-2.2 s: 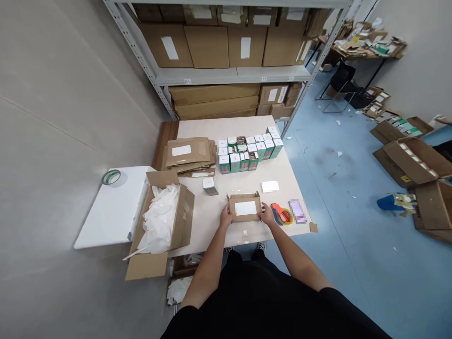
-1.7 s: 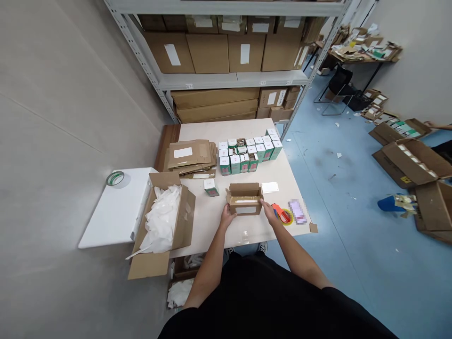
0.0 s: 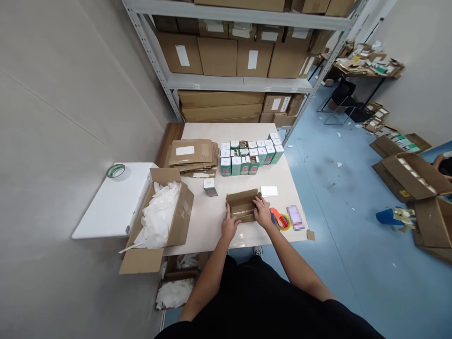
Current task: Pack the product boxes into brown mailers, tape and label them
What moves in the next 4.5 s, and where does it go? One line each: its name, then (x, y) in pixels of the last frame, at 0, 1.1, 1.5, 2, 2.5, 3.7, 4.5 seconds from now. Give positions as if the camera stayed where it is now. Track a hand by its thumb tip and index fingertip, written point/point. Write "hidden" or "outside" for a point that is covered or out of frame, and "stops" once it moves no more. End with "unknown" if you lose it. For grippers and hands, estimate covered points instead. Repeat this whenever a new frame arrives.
small brown cardboard mailer: (243, 206) (216, 235) (197, 246) (195, 246) (210, 235) (245, 207) (240, 206)
white packing paper wad: hidden hidden hidden (170, 205) (193, 203) (244, 208) (244, 208)
left hand: (240, 220)/(239, 220) (219, 247)/(218, 247) (205, 256)/(205, 254) (205, 254)/(206, 256) (214, 247)/(214, 247) (239, 219)/(240, 213) (201, 188)/(196, 183)
right hand: (256, 209)/(252, 200) (218, 212)/(213, 200) (164, 229)/(160, 211) (160, 216)/(157, 211) (191, 208)/(190, 206) (246, 192)/(245, 189) (205, 186)/(201, 187)

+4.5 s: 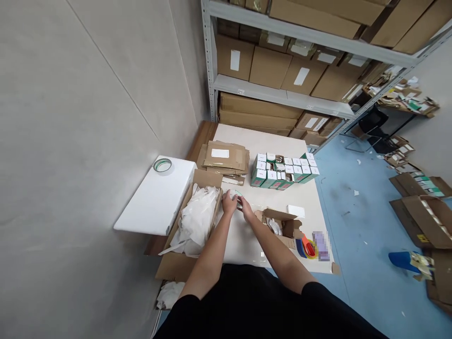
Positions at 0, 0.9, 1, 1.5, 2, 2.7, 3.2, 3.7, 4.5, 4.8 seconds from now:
small brown cardboard mailer: (281, 227) (281, 227) (281, 227) (284, 226) (288, 228) (292, 237) (264, 242) (240, 240) stops
green and white product box: (235, 200) (254, 194) (260, 198) (278, 225) (280, 227) (284, 236) (259, 242) (239, 239) stops
left hand: (236, 196)/(230, 190) (241, 195)/(238, 189) (249, 199)/(246, 193) (270, 224)/(267, 211) (273, 236)/(272, 223) (274, 245)/(273, 243) (254, 252)/(253, 253) (236, 253)/(237, 253) stops
right hand: (243, 196)/(236, 196) (270, 196)/(270, 191) (276, 200)/(277, 195) (299, 225)/(303, 220) (306, 231)/(305, 220) (306, 241)/(302, 228) (273, 236)/(268, 223) (214, 214)/(209, 201) (207, 196)/(202, 196) (208, 213)/(202, 208)

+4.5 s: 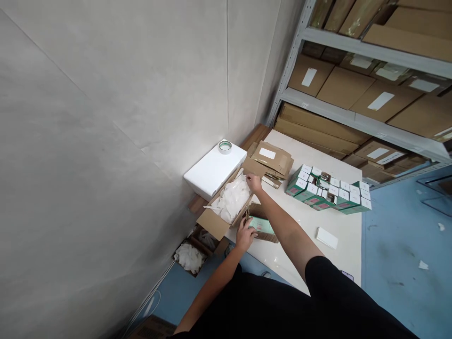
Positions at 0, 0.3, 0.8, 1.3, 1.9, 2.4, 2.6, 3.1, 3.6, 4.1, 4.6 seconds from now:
small brown cardboard mailer: (261, 224) (262, 226) (264, 226) (289, 233) (290, 237) (293, 239) (294, 238) (295, 234) (294, 235) (295, 236) (293, 233)
green and white product box: (261, 225) (261, 226) (263, 228) (290, 234) (298, 237) (298, 237) (298, 237) (298, 237) (298, 237) (298, 237) hidden
white packing paper strip: hidden hidden (249, 181) (292, 212) (291, 228) (292, 231) (292, 231) (292, 231) hidden hidden hidden
left hand: (255, 234)/(256, 235) (255, 235)/(256, 236) (257, 237)/(258, 238) (277, 236)/(277, 237) (278, 236)/(267, 220) (277, 249)/(281, 229) (274, 243)/(281, 231) (280, 232)/(281, 231) (282, 229)/(285, 215) (284, 229)/(289, 222) (283, 234)/(285, 227)
right hand: (247, 180)/(243, 179) (243, 193)/(240, 188) (249, 186)/(246, 184) (306, 217)/(303, 213) (300, 244)/(298, 235) (319, 263)/(322, 256) (313, 260)/(315, 254) (304, 251)/(306, 246) (304, 247)/(306, 243) (310, 252)/(311, 249) (334, 260)/(337, 255)

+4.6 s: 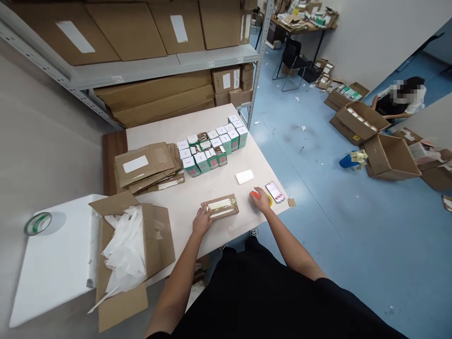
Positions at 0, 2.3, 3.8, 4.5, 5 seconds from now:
orange and blue tape dispenser: (260, 198) (233, 204) (230, 206) (231, 199) (222, 204)
right hand: (253, 195)/(253, 189) (238, 211)/(234, 210) (235, 217)/(229, 212) (230, 206)/(236, 202) (218, 209)/(225, 201)

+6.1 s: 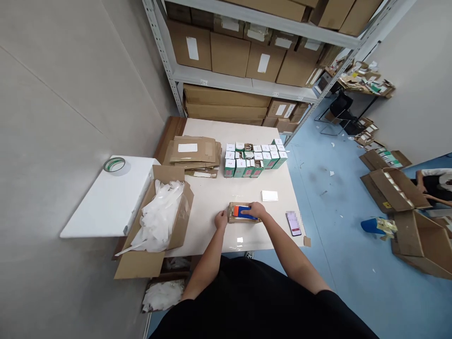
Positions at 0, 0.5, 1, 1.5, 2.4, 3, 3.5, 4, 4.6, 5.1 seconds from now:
small brown cardboard mailer: (242, 214) (244, 213) (247, 213) (246, 212) (228, 211) (226, 213) (256, 214) (256, 210) (240, 209) (228, 208)
orange and blue tape dispenser: (244, 212) (244, 211) (281, 210) (279, 213) (247, 210) (237, 211) (271, 214) (281, 211) (257, 207) (227, 207)
left hand: (226, 210)/(228, 212) (233, 208)/(233, 209) (234, 207)/(233, 208) (233, 207)/(233, 209) (211, 208)/(213, 208) (221, 205)/(221, 207) (252, 204)/(249, 205) (252, 202)/(248, 205) unknown
right hand: (241, 213)/(248, 211) (241, 214)/(247, 208) (278, 210)/(283, 207) (278, 214)/(284, 214) (246, 211)/(254, 211) (239, 210)/(244, 211) (274, 212)/(278, 217) (281, 211)/(286, 214) (259, 208)/(262, 213) (230, 206)/(236, 205)

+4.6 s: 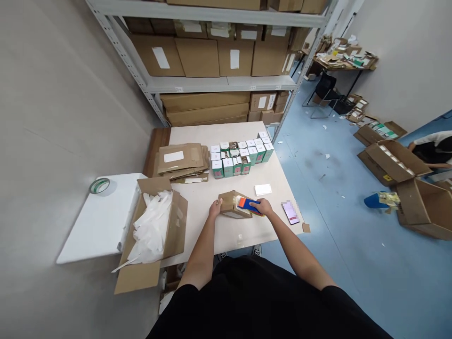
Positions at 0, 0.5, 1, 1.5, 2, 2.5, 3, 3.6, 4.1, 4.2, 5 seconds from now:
small brown cardboard mailer: (233, 208) (222, 209) (246, 212) (246, 210) (243, 209) (226, 211) (224, 211) (235, 208) stops
orange and blue tape dispenser: (248, 203) (219, 208) (244, 210) (276, 210) (269, 211) (234, 208) (225, 207) (263, 203) (260, 206) (260, 210) (273, 213)
right hand: (250, 204)/(254, 208) (221, 207)/(228, 205) (246, 209)/(252, 205) (276, 209)/(282, 209) (269, 210)/(275, 212) (234, 207)/(241, 208) (225, 205)/(233, 202) (263, 202)/(269, 201) (254, 208)/(258, 207) (256, 211)/(260, 210) (252, 206)/(252, 200)

